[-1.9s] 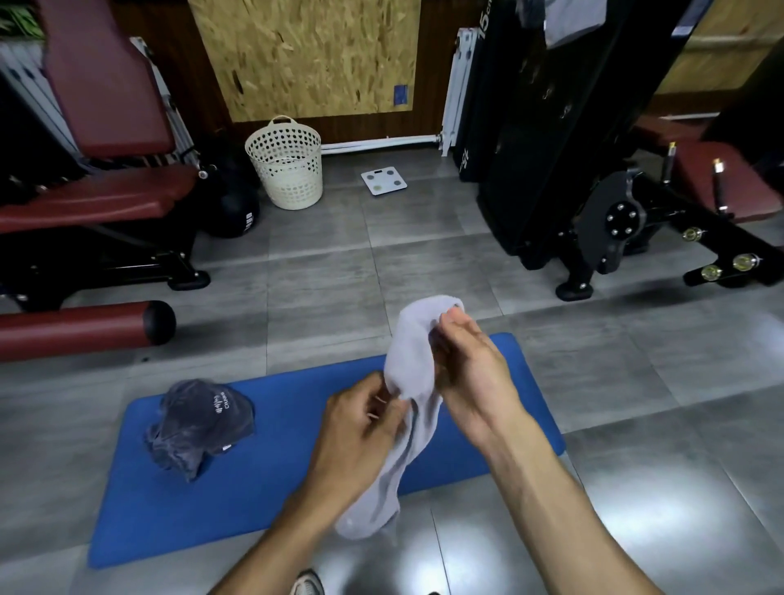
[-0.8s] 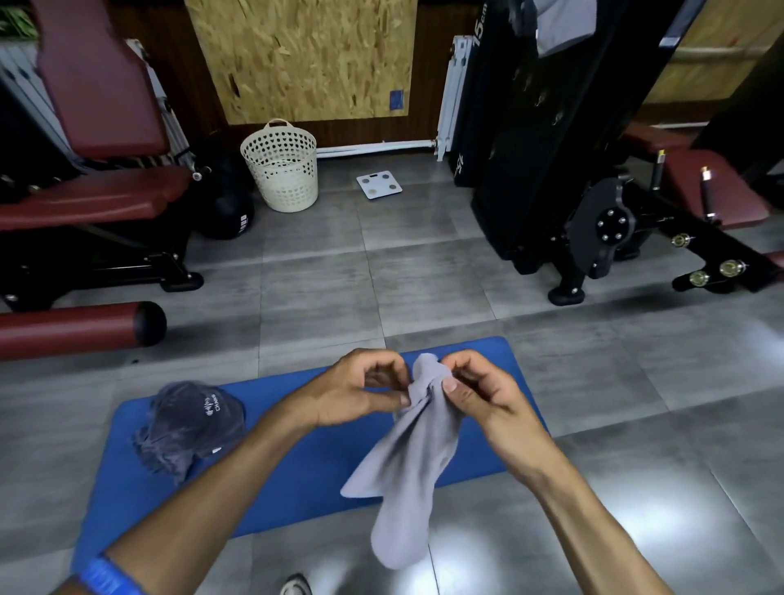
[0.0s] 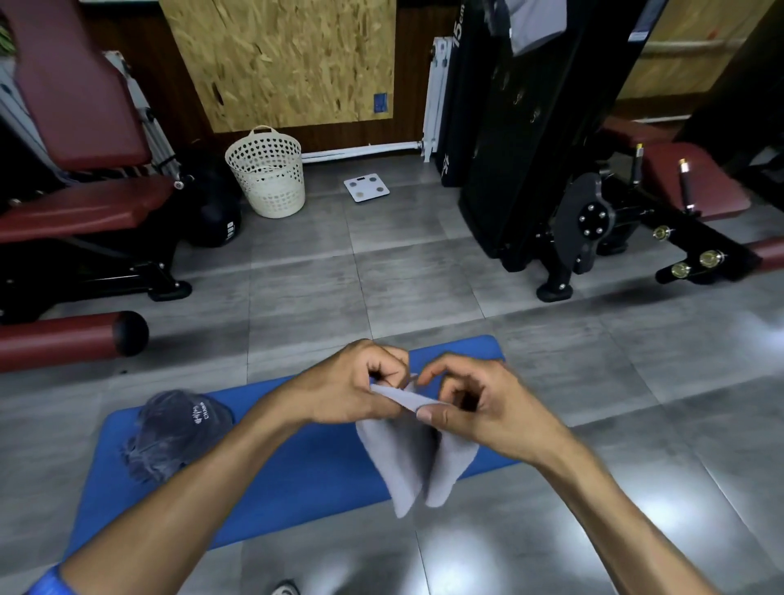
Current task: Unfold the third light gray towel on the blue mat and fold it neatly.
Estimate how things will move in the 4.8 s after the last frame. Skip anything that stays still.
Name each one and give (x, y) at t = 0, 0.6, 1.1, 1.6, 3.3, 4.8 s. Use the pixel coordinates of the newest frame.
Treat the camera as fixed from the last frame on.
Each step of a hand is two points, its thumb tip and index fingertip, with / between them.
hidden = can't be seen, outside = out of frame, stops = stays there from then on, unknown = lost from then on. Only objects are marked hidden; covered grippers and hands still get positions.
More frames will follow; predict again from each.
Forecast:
light gray towel: (416, 444) (338, 404) (345, 417) (401, 427) (390, 443) (395, 438)
left hand: (403, 408)/(372, 393) (280, 340)/(243, 325) (252, 408)/(220, 391) (294, 406)/(303, 403) (350, 474)/(352, 477) (414, 467)/(417, 429)
right hand: (414, 412)/(420, 398) (455, 414)/(478, 409) (456, 460)/(467, 453) (505, 374)/(498, 376) (470, 454)/(467, 452) (466, 381)/(474, 376)

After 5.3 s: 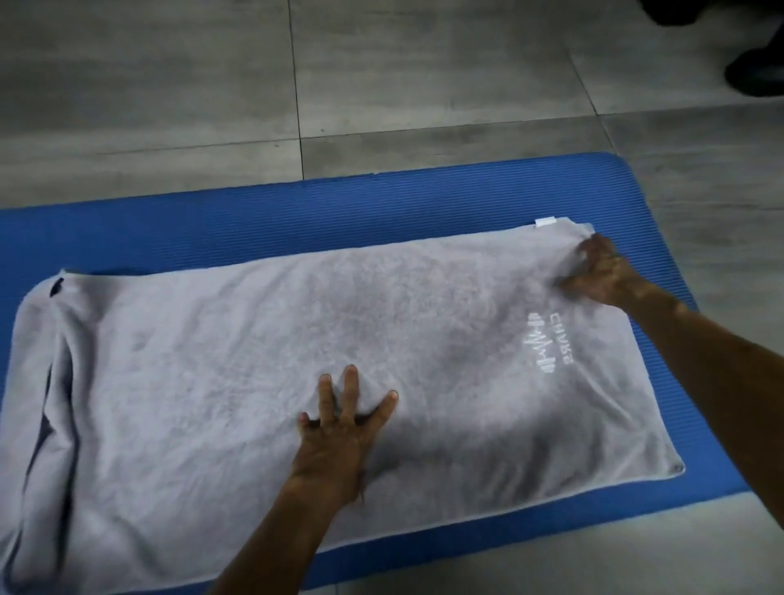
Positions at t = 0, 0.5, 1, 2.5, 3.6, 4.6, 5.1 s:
light gray towel: (337, 393) (360, 391) (282, 453) (270, 434) (288, 394) (360, 356) (335, 383)
left hand: (365, 483)/(393, 387) (316, 497)/(329, 453) outside outside (379, 537)/(392, 496) outside (224, 531)/(212, 480)
right hand: (543, 284)/(582, 250) (280, 348)/(271, 325) outside/(18, 257) outside (484, 485)/(474, 441) (148, 496)/(141, 489) (132, 368)/(133, 332)

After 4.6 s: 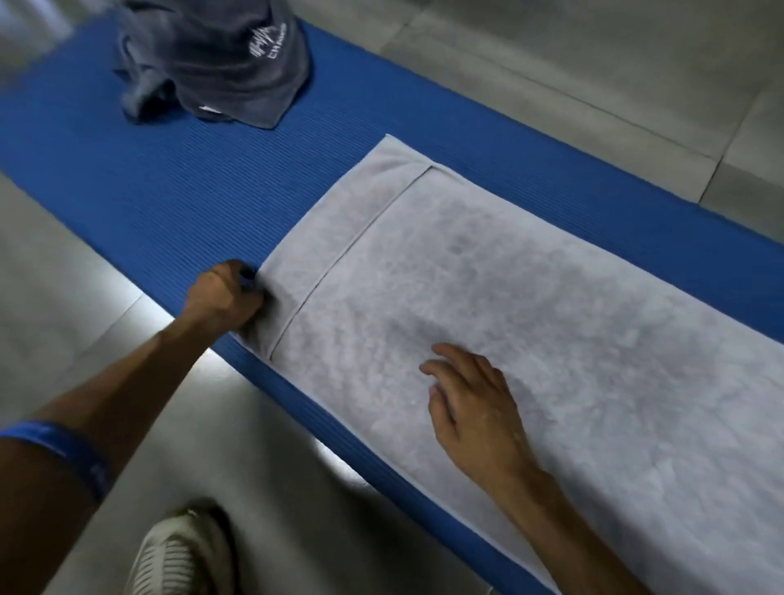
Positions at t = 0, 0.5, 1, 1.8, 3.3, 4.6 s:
light gray towel: (619, 411) (622, 429) (672, 478) (758, 537) (577, 416) (622, 452)
left hand: (257, 293)/(252, 279) (463, 466)/(484, 419) (510, 554)/(553, 496) (499, 483)/(474, 458) outside/(598, 583) outside
right hand: (436, 387)/(422, 373) (503, 282)/(521, 252) (610, 319)/(626, 281) (568, 353)/(569, 365) (727, 318)/(719, 302) outside

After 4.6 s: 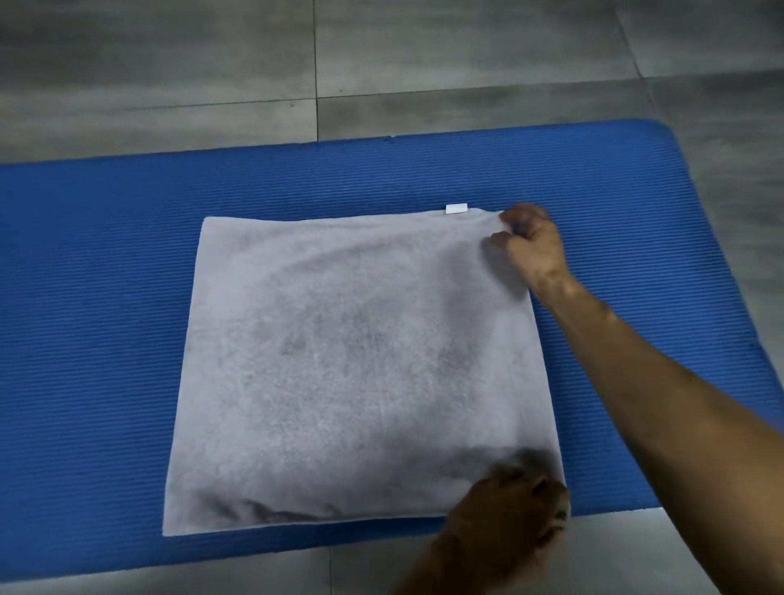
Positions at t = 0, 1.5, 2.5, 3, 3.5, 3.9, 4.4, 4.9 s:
light gray towel: (365, 362) (365, 361) (352, 389) (363, 351) (364, 402) (367, 429) (365, 430) (361, 397)
left hand: (558, 525)/(555, 509) (224, 500)/(252, 447) (146, 498)/(163, 499) (235, 460)/(255, 396) outside/(233, 485) (200, 487)/(236, 431) (190, 462)/(182, 452) (154, 362)/(158, 350)
right hand: (496, 237)/(497, 222) (468, 393)/(499, 354) (559, 478)/(546, 465) (504, 458)/(492, 412) (552, 497)/(524, 450) (530, 435)/(512, 402) (528, 423)/(524, 405) (509, 310)/(502, 293)

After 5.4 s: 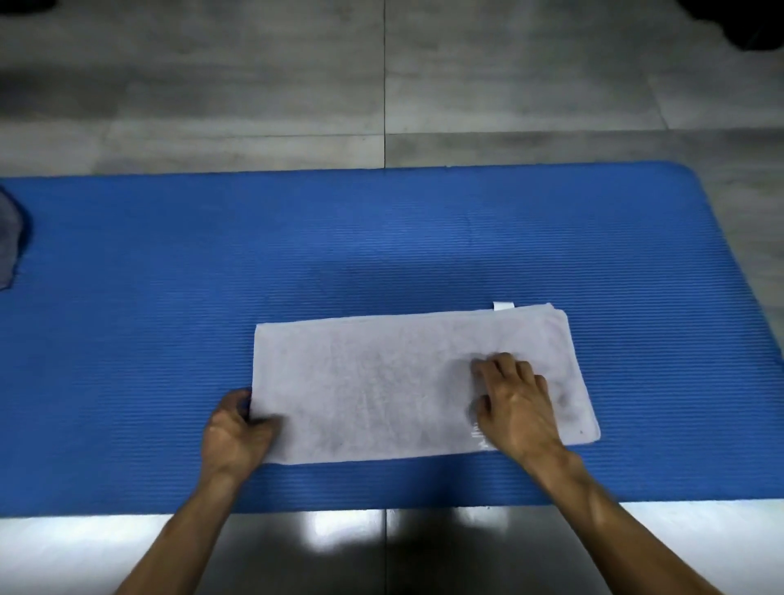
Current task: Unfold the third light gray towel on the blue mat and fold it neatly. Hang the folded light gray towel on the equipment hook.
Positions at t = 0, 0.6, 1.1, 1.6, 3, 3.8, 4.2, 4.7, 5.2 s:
light gray towel: (419, 385) (472, 385) (506, 383) (511, 378) hidden hidden hidden hidden hidden
left hand: (280, 421)/(265, 404) (396, 440)/(400, 379) (410, 439)/(410, 395) (420, 466)/(430, 438) unknown
right hand: (486, 404)/(484, 375) (357, 360)/(359, 352) (570, 335)/(565, 304) (465, 464)/(463, 426) unknown

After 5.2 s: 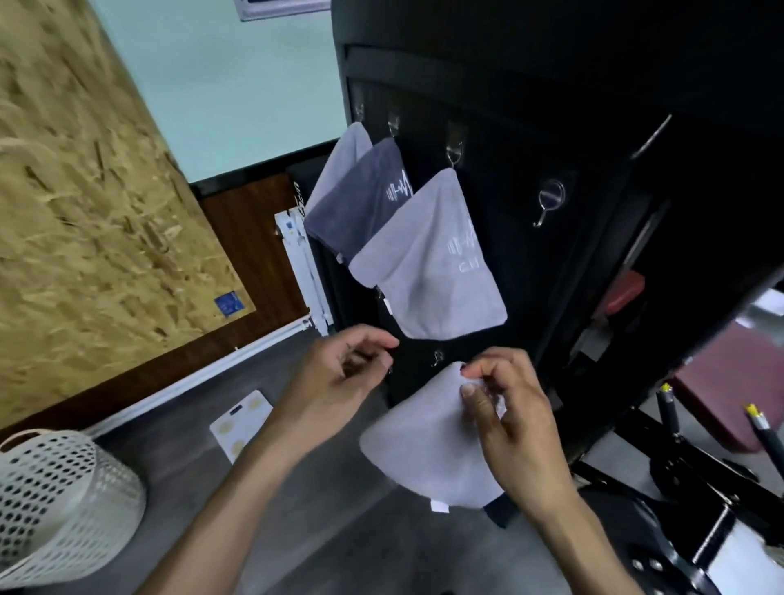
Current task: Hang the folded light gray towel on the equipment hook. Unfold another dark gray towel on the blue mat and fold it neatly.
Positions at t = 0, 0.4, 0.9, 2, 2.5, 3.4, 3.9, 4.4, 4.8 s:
light gray towel: (435, 442) (448, 336) (495, 313) (508, 315) hidden hidden hidden hidden hidden
left hand: (389, 361)/(403, 348) (455, 259)/(466, 249) (497, 233)/(507, 210) (405, 446)/(419, 419) outside unknown
right hand: (466, 383)/(460, 376) (487, 265)/(484, 260) (542, 210)/(543, 197) (489, 509)/(505, 481) outside unknown

